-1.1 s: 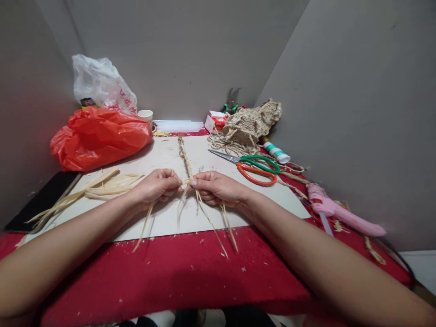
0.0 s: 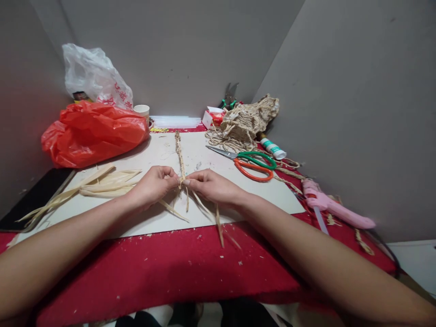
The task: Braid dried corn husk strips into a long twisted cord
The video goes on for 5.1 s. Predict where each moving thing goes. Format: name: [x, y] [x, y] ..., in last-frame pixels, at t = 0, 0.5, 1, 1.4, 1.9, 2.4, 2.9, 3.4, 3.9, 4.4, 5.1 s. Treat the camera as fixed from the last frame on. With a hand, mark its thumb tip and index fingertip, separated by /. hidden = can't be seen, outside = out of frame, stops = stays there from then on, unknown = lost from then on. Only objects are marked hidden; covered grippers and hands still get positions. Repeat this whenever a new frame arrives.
left hand: [181, 181]/[178, 184] [182, 181]/[178, 184] [183, 185]/[180, 187] [182, 188]/[181, 191] [182, 189]/[182, 189] [190, 197]/[189, 191] [186, 188]/[186, 191] [185, 184]/[181, 191] [187, 186]/[183, 193] [185, 188]/[184, 196] [187, 184]/[185, 190]
right hand: [181, 184]/[189, 193] [183, 184]/[181, 196] [184, 187]/[188, 199] [183, 186]/[186, 196] [181, 184]/[191, 197] [186, 185]/[197, 192] [185, 185]/[191, 189] [187, 187]/[198, 190] [185, 190]/[195, 198] [187, 190]/[187, 203] [197, 166]/[201, 181]

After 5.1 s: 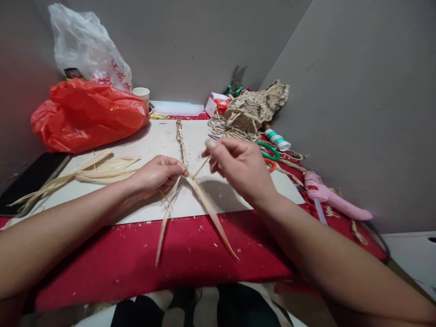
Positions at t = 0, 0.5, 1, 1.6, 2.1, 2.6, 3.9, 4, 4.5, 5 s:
left hand: [189, 172]/[187, 178] [188, 170]/[185, 178] [189, 172]/[187, 179] [188, 173]/[183, 180] [182, 177]/[176, 187] [182, 188]/[180, 182] [182, 175]/[180, 183] [183, 175]/[178, 183] [187, 177]/[184, 186] [186, 176]/[181, 182]
right hand: [201, 151]/[205, 168] [205, 175]/[197, 170] [210, 141]/[208, 151] [183, 170]/[196, 181] [185, 174]/[189, 183] [185, 172]/[202, 181] [184, 175]/[186, 183] [184, 177]/[187, 183] [185, 180]/[186, 188] [190, 175]/[194, 181]

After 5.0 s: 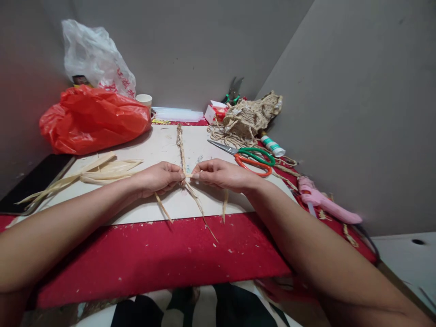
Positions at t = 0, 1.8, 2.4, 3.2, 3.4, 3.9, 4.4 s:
braided corn husk cord: [183, 164] [172, 166] [180, 162] stops
wide dried corn husk strip: [74, 178] [104, 192] [188, 234] [192, 241] [172, 240] [176, 233] [176, 234]
left hand: [187, 178]/[183, 184] [180, 186]/[180, 186] [186, 173]/[182, 181] stops
right hand: [191, 177]/[195, 183] [117, 138]/[124, 122] [185, 193]/[188, 182] [178, 193]/[189, 190] [179, 200]/[183, 189] [180, 197]/[188, 195] [180, 191]/[185, 198]

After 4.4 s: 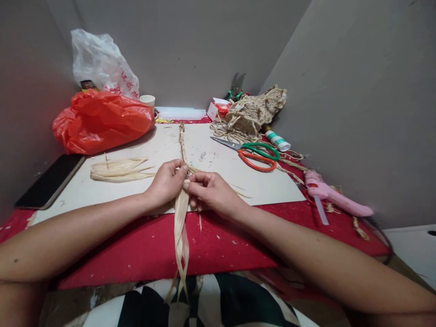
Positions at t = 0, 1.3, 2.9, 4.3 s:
braided corn husk cord: [183, 154] [184, 157] [178, 136] [186, 156]
wide dried corn husk strip: [180, 223] [205, 199] [106, 163] [120, 167]
right hand: [183, 185]/[188, 192] [194, 173]/[197, 179] [103, 144]/[112, 147] [196, 167]/[201, 170]

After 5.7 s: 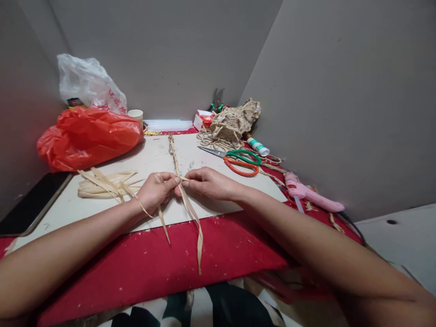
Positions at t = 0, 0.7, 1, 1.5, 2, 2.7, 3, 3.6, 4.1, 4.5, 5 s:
left hand: [182, 179]/[181, 190] [182, 183]/[182, 191] [184, 184]/[184, 190] [186, 181]/[183, 188] [185, 182]/[182, 182] [181, 182]/[181, 177] [180, 180]/[180, 175] [182, 182]/[183, 180] [174, 184]/[172, 192] [174, 197]/[174, 197] [189, 226]/[183, 229]
right hand: [183, 184]/[186, 192] [177, 195]/[180, 207] [176, 196]/[178, 205] [182, 183]/[181, 180] [179, 189]/[185, 194] [179, 186]/[180, 196] [175, 191]/[178, 193] [176, 181]/[181, 194] [179, 186]/[180, 193] [177, 186]/[194, 191] [178, 189]/[179, 193]

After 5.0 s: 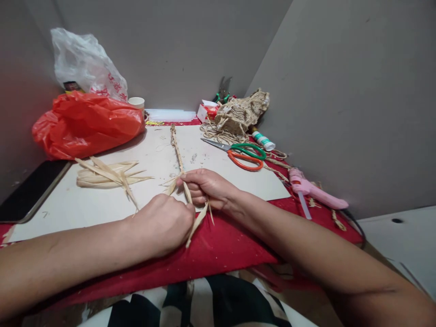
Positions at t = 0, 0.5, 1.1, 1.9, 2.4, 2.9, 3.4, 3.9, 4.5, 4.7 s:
left hand: [191, 218]/[185, 221] [184, 180]/[183, 187] [186, 179]/[186, 190] [184, 179]/[179, 189] [188, 176]/[183, 186] [190, 179]/[186, 190] [184, 187]/[175, 200] [194, 221]/[184, 227] [185, 181]/[180, 191] [189, 179]/[185, 190]
right hand: [180, 181]/[181, 185] [182, 179]/[184, 185] [184, 181]/[186, 193] [183, 190]/[185, 200] [192, 180]/[202, 194] [182, 176]/[192, 190] [181, 178]/[191, 189] [180, 182]/[182, 190] [182, 180]/[185, 189] [183, 179]/[186, 188]

